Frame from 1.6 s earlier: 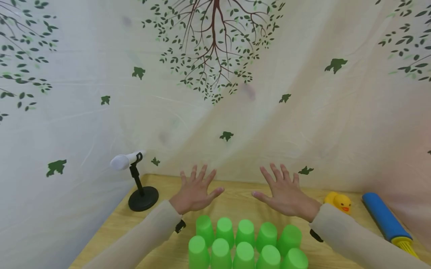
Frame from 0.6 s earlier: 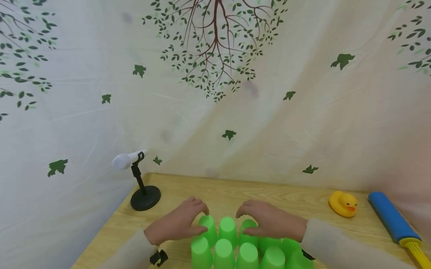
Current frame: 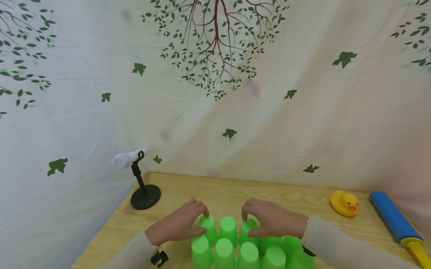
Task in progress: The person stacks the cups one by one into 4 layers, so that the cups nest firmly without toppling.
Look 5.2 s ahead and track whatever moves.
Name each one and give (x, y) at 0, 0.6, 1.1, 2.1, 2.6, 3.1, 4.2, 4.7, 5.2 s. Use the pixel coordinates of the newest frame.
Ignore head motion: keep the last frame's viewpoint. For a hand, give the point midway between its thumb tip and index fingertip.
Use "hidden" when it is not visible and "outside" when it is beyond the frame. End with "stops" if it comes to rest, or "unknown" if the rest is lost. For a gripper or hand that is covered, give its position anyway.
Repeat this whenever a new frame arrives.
green plastic cup: (209, 229) (209, 223) (213, 196) (217, 187) stops
green plastic cup: (249, 231) (249, 227) (246, 200) (235, 188) stops
left hand: (208, 226) (208, 216) (212, 190) (218, 181) (219, 181) (219, 181) (228, 221) (227, 228) (227, 228)
right hand: (247, 230) (250, 221) (247, 194) (234, 181) (234, 181) (236, 181) (259, 214) (273, 235) (273, 235)

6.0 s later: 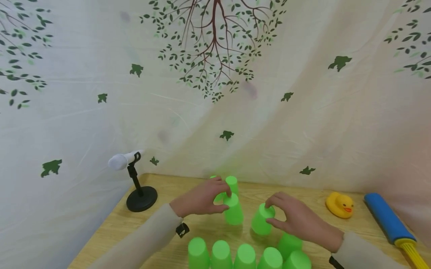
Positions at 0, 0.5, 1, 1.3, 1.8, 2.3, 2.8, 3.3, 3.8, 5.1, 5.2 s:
green plastic cup: (233, 210) (235, 191) (243, 190) (246, 192) stops
green plastic cup: (263, 220) (263, 196) (264, 192) (265, 194) (267, 197) (267, 195) stops
left hand: (230, 203) (235, 184) (244, 184) (247, 186) (250, 188) (249, 186) (248, 184) (245, 181) (223, 196) (198, 253) (198, 252)
right hand: (267, 216) (268, 194) (266, 187) (265, 189) (267, 192) (268, 190) (266, 187) (268, 186) (280, 199) (295, 239) (295, 239)

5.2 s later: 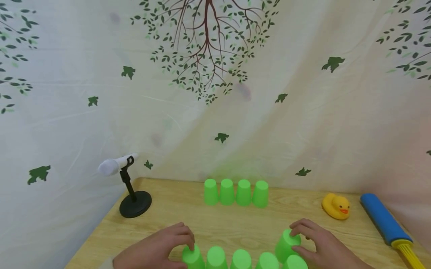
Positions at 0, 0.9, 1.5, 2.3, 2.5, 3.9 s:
green plastic cup: (288, 244) (288, 239) (281, 218) (259, 185) (255, 181) (254, 175)
green plastic cup: (193, 257) (192, 253) (197, 217) (213, 182) (216, 177) (219, 174)
left hand: (192, 259) (190, 250) (196, 213) (215, 176) (217, 171) (219, 167)
right hand: (291, 242) (291, 235) (285, 215) (261, 183) (257, 177) (255, 169)

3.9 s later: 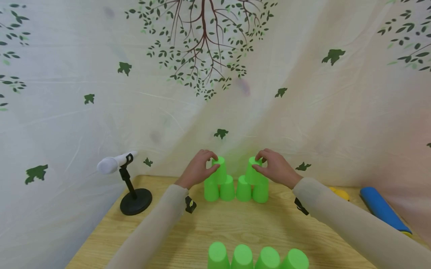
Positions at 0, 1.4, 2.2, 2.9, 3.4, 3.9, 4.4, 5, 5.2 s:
green plastic cup: (219, 170) (224, 180) stops
green plastic cup: (218, 256) (218, 256) (218, 256) (218, 256) (219, 255) (219, 254) (219, 255) (216, 248) (214, 239)
green plastic cup: (242, 257) (242, 257) (242, 257) (242, 257) (243, 256) (244, 256) (243, 256) (246, 249) (249, 240)
left hand: (219, 163) (208, 165) (209, 214) (215, 250) (216, 255) (216, 255) (216, 256) (211, 242) (209, 234)
right hand: (254, 165) (266, 167) (262, 214) (246, 252) (247, 262) (246, 262) (244, 263) (249, 248) (252, 236)

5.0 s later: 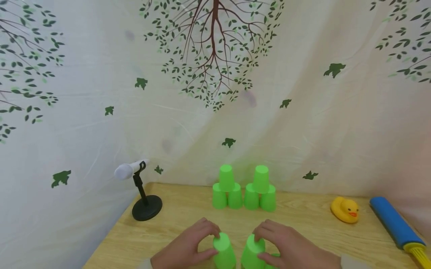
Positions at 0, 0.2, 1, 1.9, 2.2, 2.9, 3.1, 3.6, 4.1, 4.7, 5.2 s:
green plastic cup: (224, 251) (222, 243) (233, 191) (243, 174) (244, 175) stops
green plastic cup: (253, 253) (256, 244) (263, 194) (264, 164) (264, 159) (264, 158) (264, 158) (258, 158) (255, 156) stops
left hand: (220, 245) (218, 237) (229, 186) (242, 168) (243, 169) (243, 171) (243, 171) (243, 169) stops
right hand: (256, 251) (259, 239) (267, 190) (267, 159) (266, 154) (266, 153) (266, 153) (259, 152) (255, 150) stops

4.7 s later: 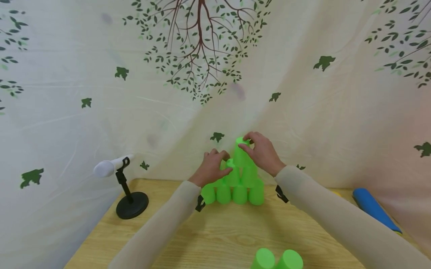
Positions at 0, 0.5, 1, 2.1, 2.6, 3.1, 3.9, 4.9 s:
green plastic cup: (263, 259) (263, 259) (263, 259) (263, 259) (266, 260) (266, 260) (249, 253) (206, 187)
green plastic cup: (290, 260) (290, 260) (290, 260) (290, 260) (291, 261) (291, 261) (288, 255) (266, 198)
left hand: (232, 165) (230, 164) (221, 166) (259, 247) (264, 258) (265, 260) (249, 247) (205, 181)
right hand: (242, 144) (241, 144) (256, 150) (288, 249) (293, 262) (294, 262) (291, 252) (269, 194)

